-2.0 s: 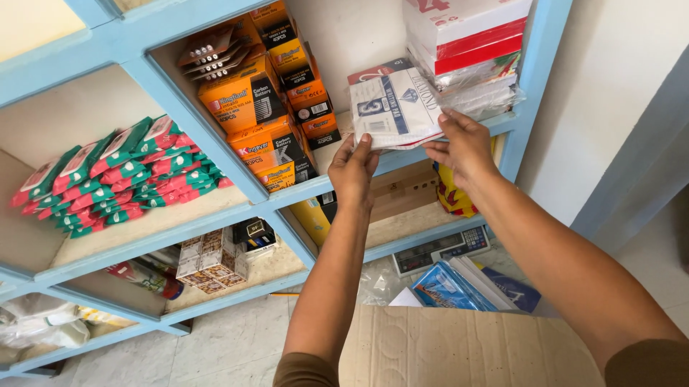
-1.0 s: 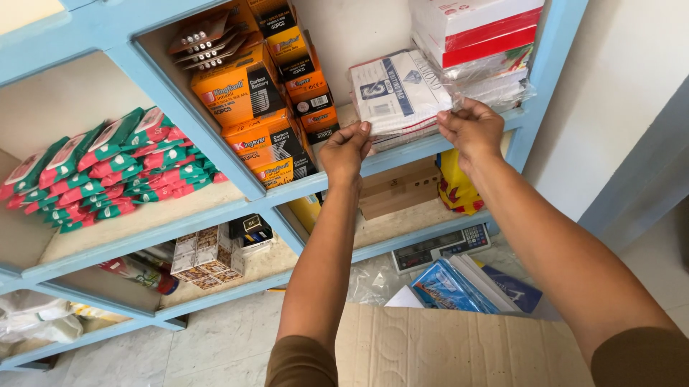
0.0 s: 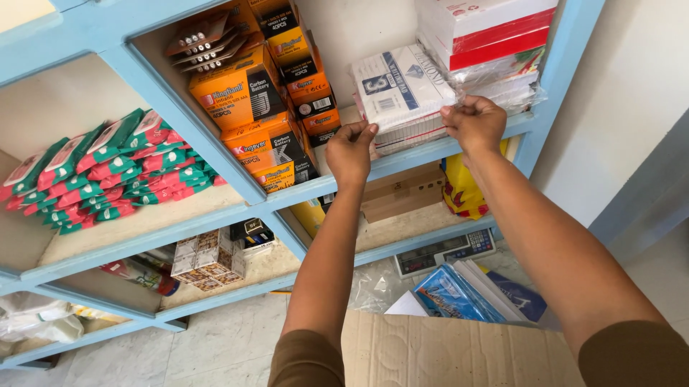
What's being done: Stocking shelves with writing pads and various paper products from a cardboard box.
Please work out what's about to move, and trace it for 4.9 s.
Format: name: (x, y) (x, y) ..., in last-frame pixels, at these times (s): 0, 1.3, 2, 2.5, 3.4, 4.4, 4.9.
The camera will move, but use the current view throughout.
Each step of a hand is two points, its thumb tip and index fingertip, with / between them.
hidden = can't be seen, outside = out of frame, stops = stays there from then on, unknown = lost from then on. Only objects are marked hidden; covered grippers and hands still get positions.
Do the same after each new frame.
white Diamond writing pad pack: (402, 86) (399, 81) (387, 85) (390, 84) (407, 110) stops
thick white Admiral pad pack: (407, 306) (407, 306) (407, 306) (407, 306) (407, 306) (409, 320) (407, 322)
left hand: (376, 126)/(367, 125) (384, 125)/(379, 109) (382, 127)/(378, 113) (380, 128)/(377, 115) (416, 213)/(401, 168) (405, 332)/(384, 310) (400, 335)/(379, 304)
right hand: (443, 109)/(451, 104) (441, 103)/(454, 100) (444, 104)/(437, 84) (445, 104)/(441, 94) (451, 231)/(443, 194) (477, 312)/(461, 292) (469, 302)/(451, 279)

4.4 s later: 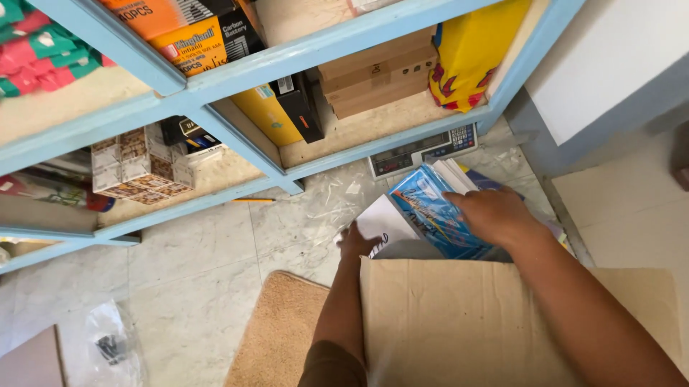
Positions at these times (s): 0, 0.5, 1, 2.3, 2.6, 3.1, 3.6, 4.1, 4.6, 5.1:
thick white Admiral pad pack: (385, 227) (384, 230) (379, 234) (415, 171) (432, 170) (419, 176) (416, 211) (429, 198) (435, 179) (441, 75)
blue mouse glue trap pack: (442, 213) (423, 191) (419, 189) (450, 240) stops
left hand: (380, 238)/(358, 217) (375, 241)/(353, 212) (376, 247)/(369, 229) (406, 184)/(412, 159) (396, 159)/(387, 165) (366, 180)/(375, 180) (350, 226)/(353, 197) (346, 244)/(322, 198) (333, 245)/(301, 181) (307, 181)/(268, 90)
right hand: (463, 217)/(447, 196) (456, 206)/(436, 182) (450, 209)/(432, 187) (460, 145)/(437, 152) (471, 154)/(458, 156) (462, 154)/(448, 159) (477, 192)/(454, 190) (516, 209)/(498, 165) (544, 209)/(526, 135) (592, 125)/(560, 19)

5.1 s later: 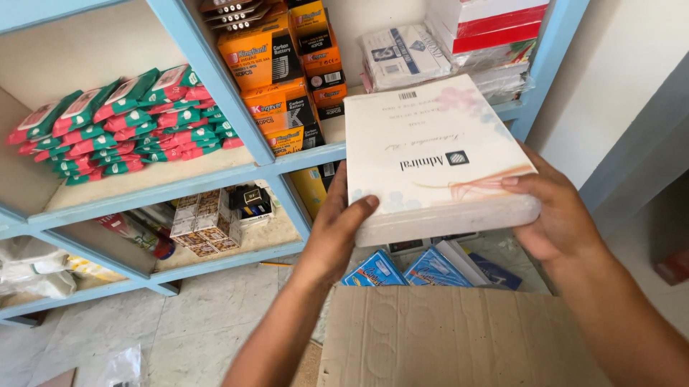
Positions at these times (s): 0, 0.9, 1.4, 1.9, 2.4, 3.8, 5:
thick white Admiral pad pack: (434, 158) (418, 80) (414, 57) (416, 63) (415, 57) (414, 33) (400, 34)
left hand: (372, 200)/(349, 162) (358, 104)/(341, 80) (364, 80)/(337, 60) (375, 96)/(343, 75) (379, 104)/(351, 62) (370, 68)/(396, 16) (373, 73)/(386, 41)
right hand: (503, 185)/(493, 142) (488, 79)/(469, 71) (478, 57)/(457, 51) (477, 70)/(469, 45) (470, 80)/(472, 38) (443, 101)/(447, 73) (401, 103)/(394, 84)

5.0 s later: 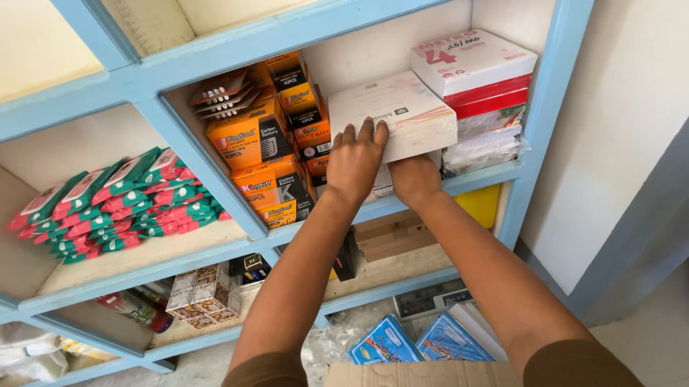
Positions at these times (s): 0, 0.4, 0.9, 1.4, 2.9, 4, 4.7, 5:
thick white Admiral pad pack: (391, 114) (394, 102) (409, 95) (383, 103) hidden hidden hidden (385, 161)
blue mouse glue trap pack: (452, 341) (452, 341) (452, 341) (452, 341) (452, 341) (453, 351) (458, 297) (470, 276)
left hand: (367, 149)/(378, 121) (367, 139)/(377, 115) (368, 137)/(378, 113) (373, 136)/(380, 115) (411, 178)/(394, 167) (458, 374)/(456, 375) (449, 351)/(436, 353) (445, 315)/(439, 306)
right hand: (398, 171)/(391, 153) (402, 171)/(392, 152) (408, 179)/(392, 148) (407, 180)/(395, 151) (427, 197)/(437, 173) (467, 364)/(470, 351) (488, 295)/(479, 285) (506, 280)/(497, 264)

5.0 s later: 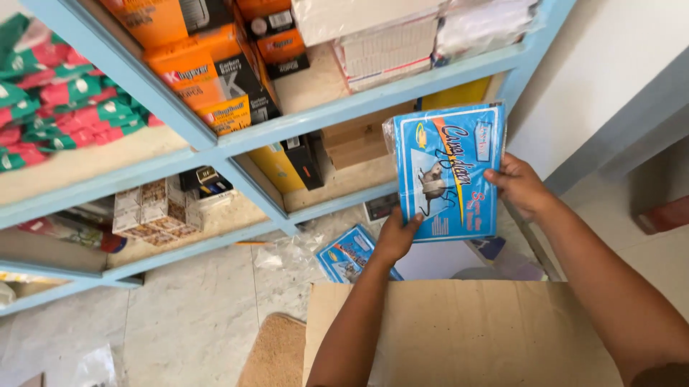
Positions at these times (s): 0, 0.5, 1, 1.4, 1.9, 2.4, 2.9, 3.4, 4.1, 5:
blue mouse glue trap pack: (448, 173) (460, 189) (480, 167) (473, 42) (421, 3) outside outside outside outside outside
left hand: (419, 214)/(413, 207) (403, 204)/(404, 190) (410, 232)/(396, 176) (383, 145)/(361, 79) (358, 81)/(323, 45) (353, 65)/(304, 19) (347, 46)/(305, 8) (348, 28)/outside (344, 15)/outside (341, 6)/outside
right hand: (483, 175)/(475, 160) (491, 234)/(498, 186) (526, 205)/(509, 157) (518, 104)/(502, 39) (484, 37)/(467, 17) (506, 19)/outside outside outside outside outside

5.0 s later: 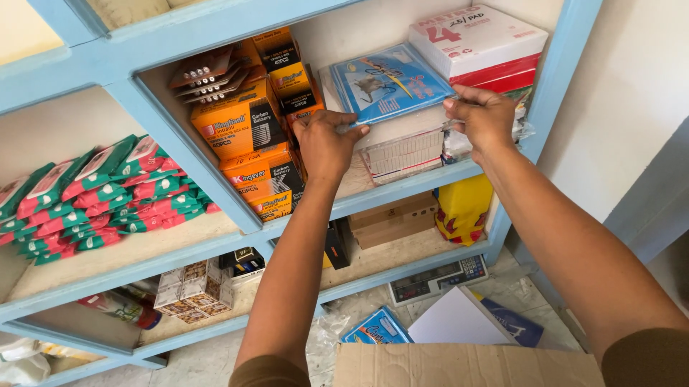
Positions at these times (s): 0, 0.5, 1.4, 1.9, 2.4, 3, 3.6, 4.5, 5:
blue mouse glue trap pack: (378, 330) (378, 330) (378, 330) (378, 330) (378, 330) (378, 330) (372, 317) (359, 311) (345, 301)
left hand: (366, 131)/(352, 120) (366, 125)/(354, 119) (369, 124)/(355, 111) (372, 126)/(360, 114) (397, 236)/(390, 225) (360, 340)/(358, 338) (385, 376)/(368, 378) (362, 362)/(360, 353) (349, 348)/(353, 347)
right hand: (446, 103)/(452, 88) (445, 100)/(451, 86) (447, 94)/(453, 83) (452, 107)/(458, 99) (427, 252)/(425, 240) (429, 326)/(419, 315) (410, 344)/(409, 336) (396, 348)/(398, 344) (389, 328)/(389, 329)

